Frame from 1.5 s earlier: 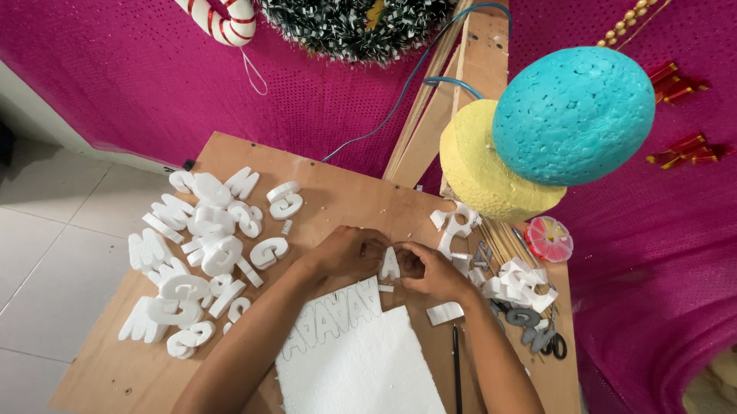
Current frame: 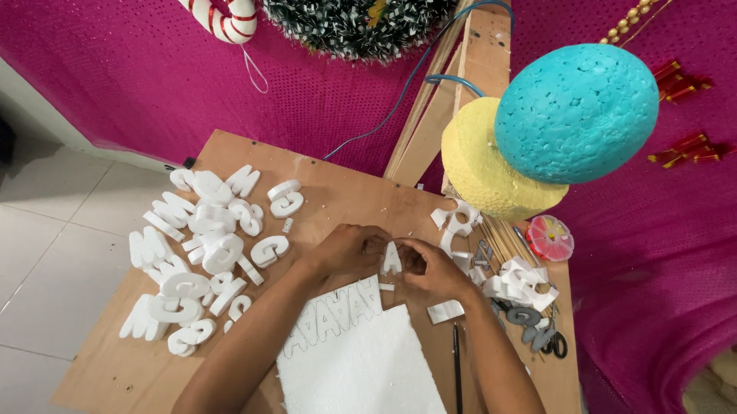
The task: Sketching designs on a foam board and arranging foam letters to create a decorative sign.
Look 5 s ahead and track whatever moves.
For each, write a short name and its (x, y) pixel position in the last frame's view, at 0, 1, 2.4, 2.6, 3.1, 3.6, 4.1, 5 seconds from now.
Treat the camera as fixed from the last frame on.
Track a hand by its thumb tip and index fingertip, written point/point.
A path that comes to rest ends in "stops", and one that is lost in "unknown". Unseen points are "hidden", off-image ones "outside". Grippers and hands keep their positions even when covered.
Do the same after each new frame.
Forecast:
white foam letter A: (391, 259) (391, 256) (389, 256) (389, 256) (389, 256) (388, 255) (387, 254) (388, 239)
left hand: (377, 259)/(388, 240) (382, 259)/(391, 241) (384, 272)/(387, 241) (383, 271)/(386, 242) (382, 271)/(386, 242) (382, 271)/(386, 241) (381, 271)/(386, 239) (378, 251)/(387, 222)
right hand: (405, 279)/(397, 242) (401, 276)/(395, 238) (402, 277)/(393, 240) (402, 277)/(392, 239) (399, 278)/(391, 238) (398, 277)/(391, 237) (397, 276)/(392, 236) (399, 258)/(394, 234)

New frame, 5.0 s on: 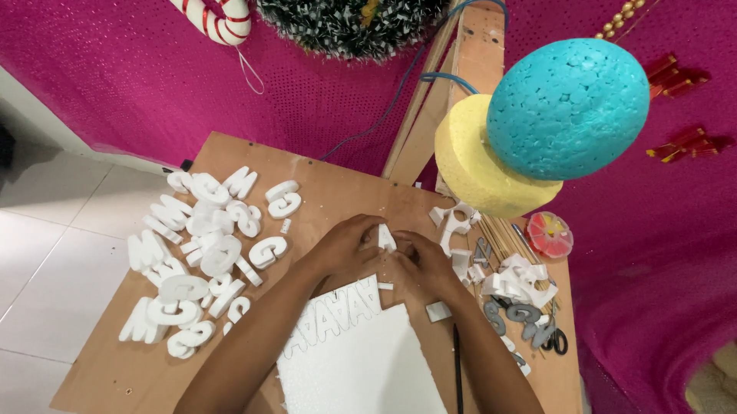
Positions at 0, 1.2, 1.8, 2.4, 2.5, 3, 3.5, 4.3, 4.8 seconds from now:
white foam letter A: (386, 238) (332, 196) (394, 319) (384, 323) (385, 324) (390, 326) (375, 303) (338, 246) (370, 242)
small white foam scrap: hidden hidden hidden (399, 320) (401, 320) (411, 320) (420, 320) (439, 319) (432, 326)
left hand: (376, 250)/(385, 221) (334, 216)/(323, 175) (393, 345)/(394, 295) (389, 343)/(377, 321) (390, 345)/(374, 321) (390, 339)/(382, 325) (371, 307)/(368, 296) (336, 252)/(328, 241) (365, 266)/(363, 247)
right hand: (397, 257)/(392, 232) (424, 351)/(410, 323) (405, 329)/(403, 317) (398, 337)/(401, 328) (396, 340)/(400, 336) (398, 337)/(401, 337) (421, 328)/(429, 330) (438, 319)/(440, 311) (420, 324)/(419, 319)

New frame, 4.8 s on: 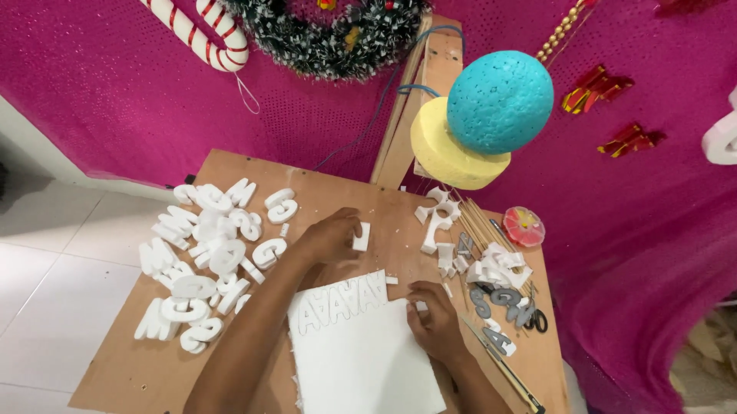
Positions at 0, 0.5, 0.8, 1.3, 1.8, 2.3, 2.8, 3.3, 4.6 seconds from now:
white foam letter A: (362, 237) (369, 237) (372, 237) (376, 239) (376, 234) (378, 237) (378, 240) (378, 241) (378, 247)
left hand: (358, 258)/(355, 241) (364, 239)/(369, 223) (371, 238)/(373, 224) (365, 240)/(372, 227) (365, 236)/(372, 222) (366, 240)/(372, 223) (367, 242)/(372, 225) (366, 240)/(371, 227) (358, 236)/(372, 231)
right hand: (411, 304)/(409, 300) (381, 330)/(377, 320) (406, 294)/(403, 287) (391, 241)/(386, 222) (379, 234)/(382, 218) (385, 236)/(382, 222) (386, 237)/(382, 224) (393, 238)/(383, 226) (397, 244)/(384, 235)

